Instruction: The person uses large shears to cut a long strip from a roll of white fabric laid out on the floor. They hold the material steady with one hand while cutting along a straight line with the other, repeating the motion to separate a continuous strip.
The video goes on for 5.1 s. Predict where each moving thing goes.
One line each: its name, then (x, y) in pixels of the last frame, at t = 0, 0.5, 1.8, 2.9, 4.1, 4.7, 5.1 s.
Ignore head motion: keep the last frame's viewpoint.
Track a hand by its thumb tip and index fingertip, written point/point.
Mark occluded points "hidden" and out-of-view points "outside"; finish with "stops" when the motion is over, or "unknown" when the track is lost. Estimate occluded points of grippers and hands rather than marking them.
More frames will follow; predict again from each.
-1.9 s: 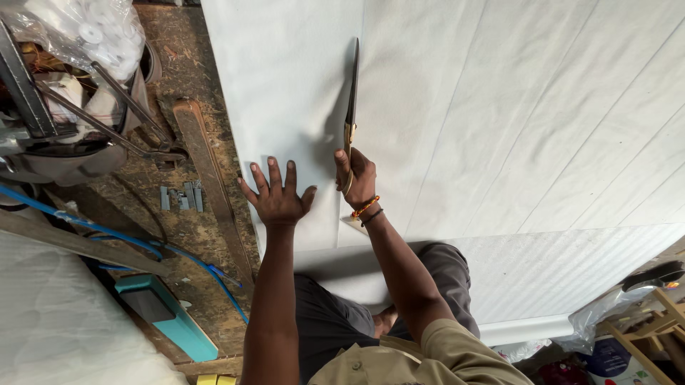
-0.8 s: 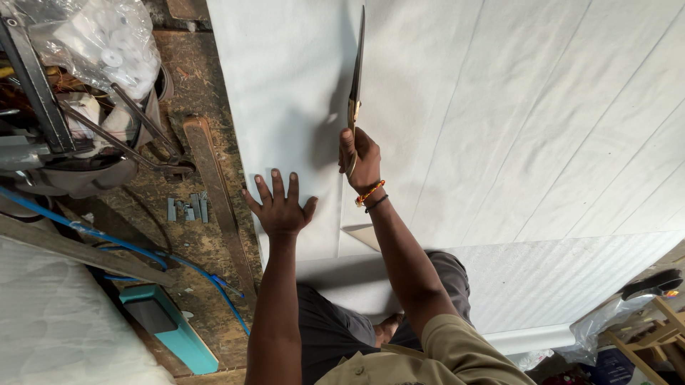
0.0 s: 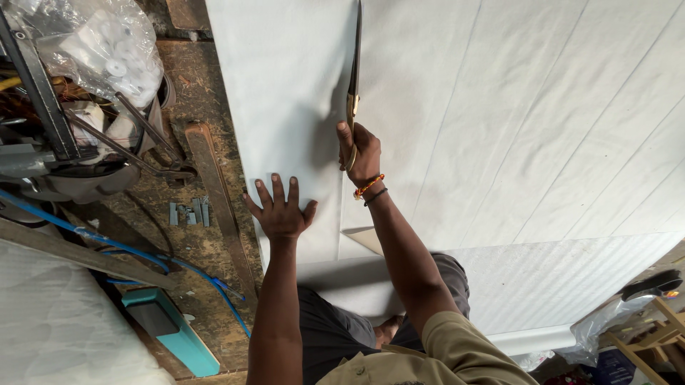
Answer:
large brass-handled shears: (352, 98) (356, 68) (359, 23) (484, 151) (463, 204) (405, 300) (398, 294)
left hand: (317, 196)/(295, 168) (317, 197)/(296, 170) (318, 197)/(295, 172) (315, 203)/(294, 179) (379, 254)/(381, 238) (396, 257)/(396, 251) (393, 252)/(395, 250)
right hand: (340, 120)/(343, 145) (347, 88)/(345, 119) (344, 43)/(349, 82) (459, 158)/(478, 168) (449, 206)/(457, 211) (401, 306)/(391, 313) (392, 301)/(385, 306)

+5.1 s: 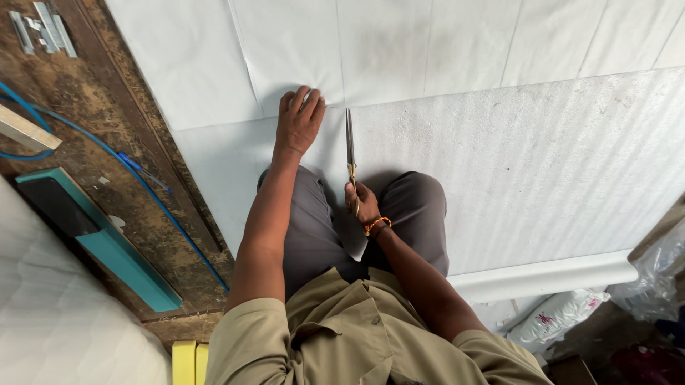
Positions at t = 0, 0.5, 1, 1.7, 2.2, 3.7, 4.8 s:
large brass-handled shears: (352, 168) (348, 154) (350, 145) (352, 140) (350, 143) (348, 102) (345, 61)
left hand: (326, 93)/(327, 88) (336, 76)/(319, 35) (333, 80)/(318, 42) (331, 81)/(318, 45) (332, 83)/(317, 47) (333, 84)/(315, 45) (333, 80)/(313, 39)
right hand: (340, 171)/(340, 190) (334, 155)/(335, 173) (337, 151)/(340, 169) (339, 148)/(345, 168) (336, 151)/(339, 167) (333, 112)/(341, 137) (334, 72)/(336, 101)

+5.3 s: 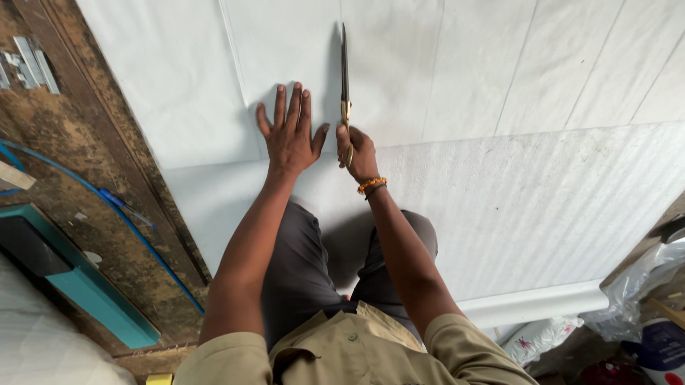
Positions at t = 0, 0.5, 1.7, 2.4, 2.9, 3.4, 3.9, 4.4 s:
large brass-handled shears: (346, 105) (346, 95) (349, 68) (347, 23) (343, 4) outside outside outside
right hand: (334, 114)/(334, 140) (339, 109)/(334, 133) (340, 85)/(337, 104) (339, 46)/(336, 75) (330, 21)/(334, 62) outside/(331, 45) outside/(328, 12) outside/(329, 5)

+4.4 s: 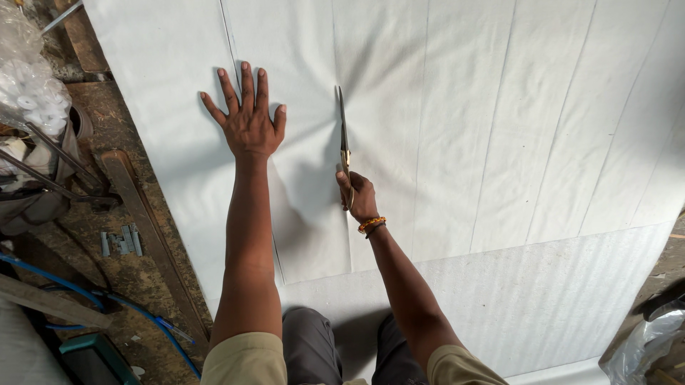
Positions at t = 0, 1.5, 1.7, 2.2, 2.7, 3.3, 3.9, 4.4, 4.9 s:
large brass-handled shears: (345, 153) (342, 106) (341, 104) (339, 73) (338, 51) (339, 38) (527, 331) (491, 319) (425, 303)
left hand: (283, 94)/(261, 58) (284, 94)/(262, 58) (284, 94)/(262, 57) (282, 93)/(262, 55) (283, 92)/(262, 54) (281, 95)/(262, 56) (281, 95)/(259, 61) (377, 238)/(373, 211) (397, 264)/(396, 231)
right hand: (334, 163)/(337, 187) (331, 113)/(332, 146) (327, 107)/(335, 143) (325, 74)/(333, 116) (324, 50)/(333, 95) (322, 41)/(335, 84) (474, 346)/(448, 333) (469, 337)/(451, 318) (422, 320)/(419, 325)

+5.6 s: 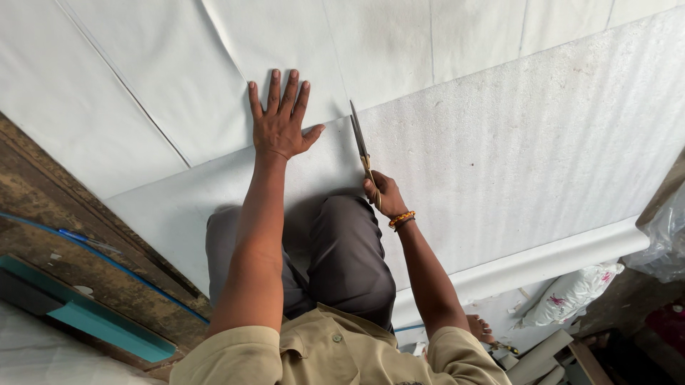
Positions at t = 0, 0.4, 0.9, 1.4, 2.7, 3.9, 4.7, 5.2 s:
large brass-handled shears: (365, 159) (361, 147) (361, 147) (357, 131) (350, 96) (337, 47) (327, 10) outside
right hand: (359, 175)/(362, 186) (355, 164)/(362, 179) (352, 163)/(361, 181) (350, 151)/(355, 166) (341, 114)/(350, 135) (328, 63)/(341, 98) (319, 21)/(329, 66) outside/(325, 41)

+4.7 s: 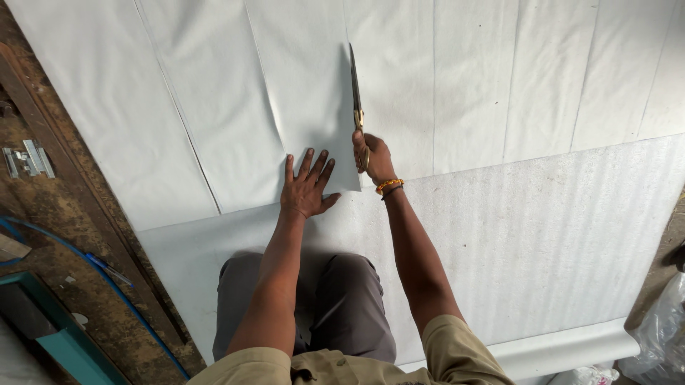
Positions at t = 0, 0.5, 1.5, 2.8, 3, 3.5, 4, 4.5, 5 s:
large brass-handled shears: (358, 113) (356, 93) (354, 70) (347, 13) (347, 13) outside outside outside outside
left hand: (347, 191)/(337, 152) (348, 190)/(339, 150) (304, 30)/outside (307, 24)/outside (306, 28)/outside (305, 29)/outside stops
right hand: (351, 121)/(352, 150) (344, 99)/(352, 133) (346, 77)/(352, 114) (338, 18)/(345, 64) (333, 22)/(343, 66) outside/(342, 33) outside outside outside

